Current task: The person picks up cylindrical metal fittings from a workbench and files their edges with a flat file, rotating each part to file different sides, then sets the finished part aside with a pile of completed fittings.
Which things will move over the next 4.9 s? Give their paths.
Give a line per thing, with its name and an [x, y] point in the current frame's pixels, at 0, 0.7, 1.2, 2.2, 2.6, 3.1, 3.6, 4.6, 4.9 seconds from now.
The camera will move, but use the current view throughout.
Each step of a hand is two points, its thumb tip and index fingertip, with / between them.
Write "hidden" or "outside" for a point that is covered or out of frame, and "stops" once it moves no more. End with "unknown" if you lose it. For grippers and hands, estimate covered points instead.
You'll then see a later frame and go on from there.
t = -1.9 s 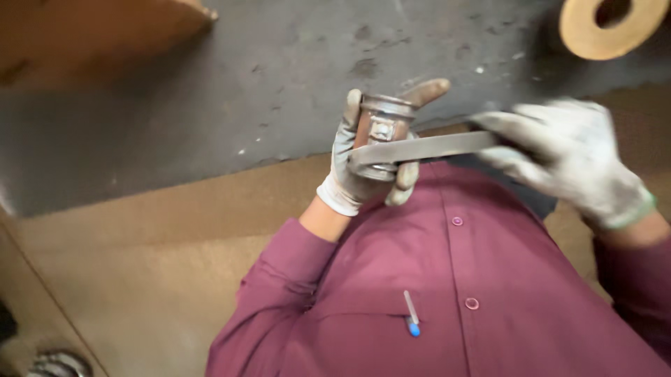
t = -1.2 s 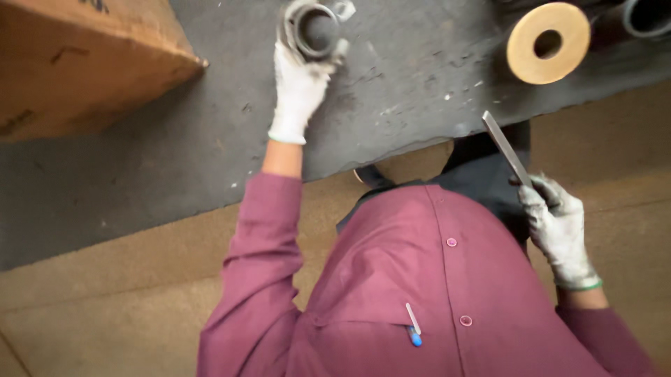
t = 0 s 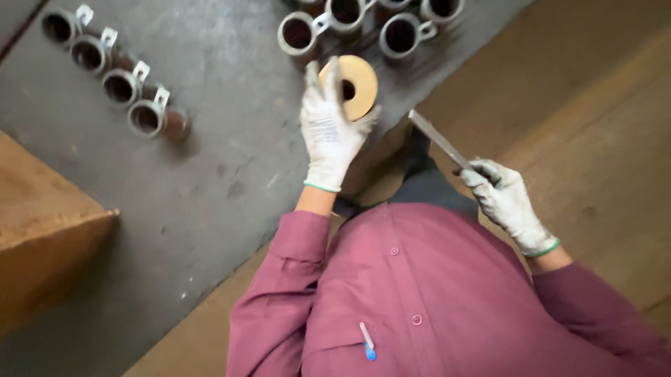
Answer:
flat metal file: [442, 143] [591, 17] [645, 84] [467, 111] [402, 117] [363, 142] [392, 109] [340, 183] [404, 117]
tan tape roll: [347, 89] outside outside hidden hidden hidden hidden hidden hidden
cylindrical metal fitting with tab: [300, 38] [300, 38] [300, 38] [306, 53] [327, 132] [340, 149] [332, 135] [362, 145] [343, 153]
left hand: [374, 113]/[330, 64] outside outside [324, 64]/[288, 32] [345, 149]/[321, 118] [364, 174]/[347, 148] [361, 165]/[355, 111] [379, 172]/[368, 125] [361, 179]/[349, 126]
right hand: [464, 173]/[458, 172] [608, 61]/[591, 56] [645, 116]/[625, 118] [478, 151]/[470, 157] [437, 135]/[425, 110] [415, 132]/[365, 122] [454, 111]/[396, 87] [430, 146]/[366, 142] [445, 124]/[403, 105]

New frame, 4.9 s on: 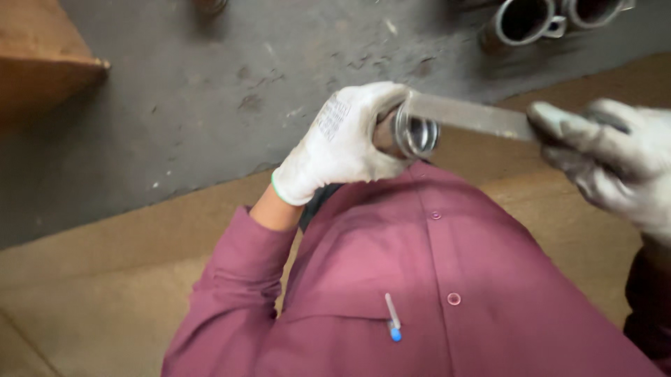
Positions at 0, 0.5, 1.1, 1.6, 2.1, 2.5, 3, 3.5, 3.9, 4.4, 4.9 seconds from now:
flat metal file: [482, 119] [469, 131] [447, 136] [416, 102] [387, 49] [393, 47] [418, 81] [386, 59] [468, 63] [467, 105] [400, 125]
cylindrical metal fitting with tab: [405, 133] [406, 106] [400, 94] [415, 93] [413, 68] [414, 67] [392, 43] [402, 35] [378, 23] [358, 43] [364, 93]
left hand: [403, 165]/[421, 102] [404, 143]/[411, 79] [398, 130]/[402, 69] [405, 121]/[408, 60] [401, 102]/[398, 65] [403, 92]/[395, 36] [401, 82]/[383, 22] [416, 82]/[404, 50] [377, 44]/[393, 17] [309, 20]/[388, 15] [322, 58]/[404, 37]
right hand: [518, 149]/[492, 108] [520, 162]/[501, 105] [505, 166]/[495, 121] [485, 153]/[471, 103] [472, 136]/[461, 78] [454, 119]/[450, 41] [480, 137]/[474, 87] [459, 121]/[458, 62] [495, 121]/[507, 83] [495, 137]/[497, 107] [471, 160]/[445, 116]

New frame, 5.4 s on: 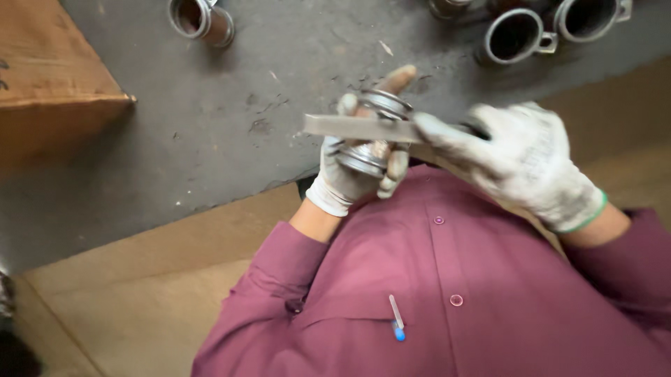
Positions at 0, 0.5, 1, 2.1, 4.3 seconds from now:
flat metal file: [372, 129] [361, 133] [388, 135] [471, 94] [503, 107]
cylindrical metal fitting with tab: [373, 133] [341, 109] [336, 123] [310, 111] [227, 69]
cylindrical metal fitting with tab: [449, 6] [449, 6] [449, 6] [449, 6] [394, 31]
left hand: [343, 97]/[410, 70] [333, 110]/[372, 67] [303, 118]/[330, 51] [324, 143]/[280, 75] [388, 44]/[390, 17]
right hand: [462, 154]/[425, 123] [429, 162]/[404, 126] [445, 155]/[421, 129] [502, 128]/[508, 102] [510, 159]/[510, 136]

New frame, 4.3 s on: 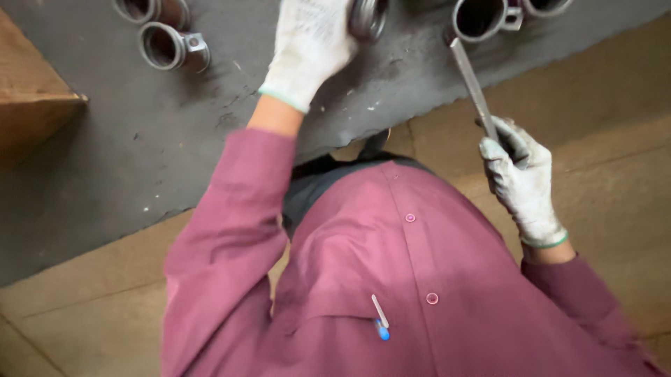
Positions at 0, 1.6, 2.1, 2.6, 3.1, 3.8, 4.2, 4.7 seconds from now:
flat metal file: [474, 92] [365, 57] [360, 57] [356, 51] [352, 52] [359, 49] [351, 55] [407, 75]
cylindrical metal fitting with tab: [362, 17] hidden [346, 71] [345, 71] [346, 73] [348, 76] [347, 76] [348, 69]
right hand: [484, 144]/[482, 121] [392, 91]/[384, 60] [388, 89]/[378, 56] [377, 77]/[369, 49] [387, 85]/[375, 51] [391, 77]/[382, 49] [381, 88]/[374, 56] [440, 120]/[437, 90]

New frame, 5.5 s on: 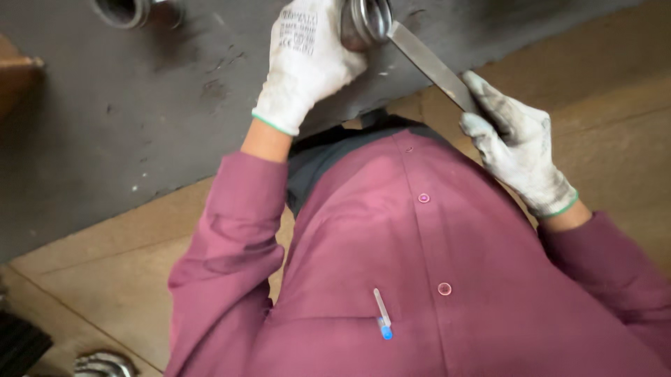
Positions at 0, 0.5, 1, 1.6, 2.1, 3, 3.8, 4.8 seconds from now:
flat metal file: [436, 72] [418, 78] [493, 76] [404, 73] [468, 80] [397, 49] [370, 40] [441, 21]
cylindrical metal fitting with tab: [363, 22] [395, 62] [362, 42] [343, 42] [317, 70] [332, 91] [345, 79] [349, 72]
left hand: [359, 46]/[348, 7] [384, 94]/[383, 26] [374, 73]/[350, 20] [381, 68]/[357, 26] [257, 26]/[366, 13] [279, 44]/[391, 32] [302, 37]/[399, 26] [311, 22]/[406, 34]
right hand: [464, 108]/[463, 67] [453, 109]/[449, 57] [500, 113]/[513, 75] [460, 120]/[463, 71] [480, 112]/[485, 86] [437, 93]/[445, 73] [436, 84]/[440, 57] [449, 78]/[448, 53]

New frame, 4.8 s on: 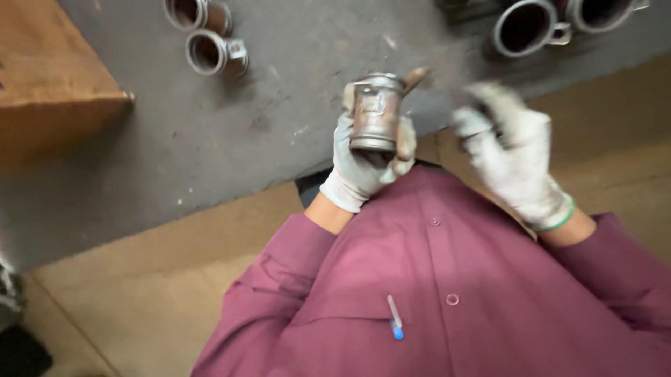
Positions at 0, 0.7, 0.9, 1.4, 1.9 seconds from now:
flat metal file: [453, 79] [392, 155] [376, 145] [406, 152] [349, 164]
cylindrical metal fitting with tab: [376, 114] [375, 120] [379, 129] [391, 134] [398, 141]
left hand: [350, 76]/[424, 88] [341, 83]/[418, 81] [344, 91]/[417, 81] [372, 102]/[428, 92] [363, 96]/[421, 88]
right hand: [459, 122]/[458, 103] [464, 180]/[438, 142] [460, 165]/[421, 133] [451, 175]/[412, 140] [472, 184]/[433, 149]

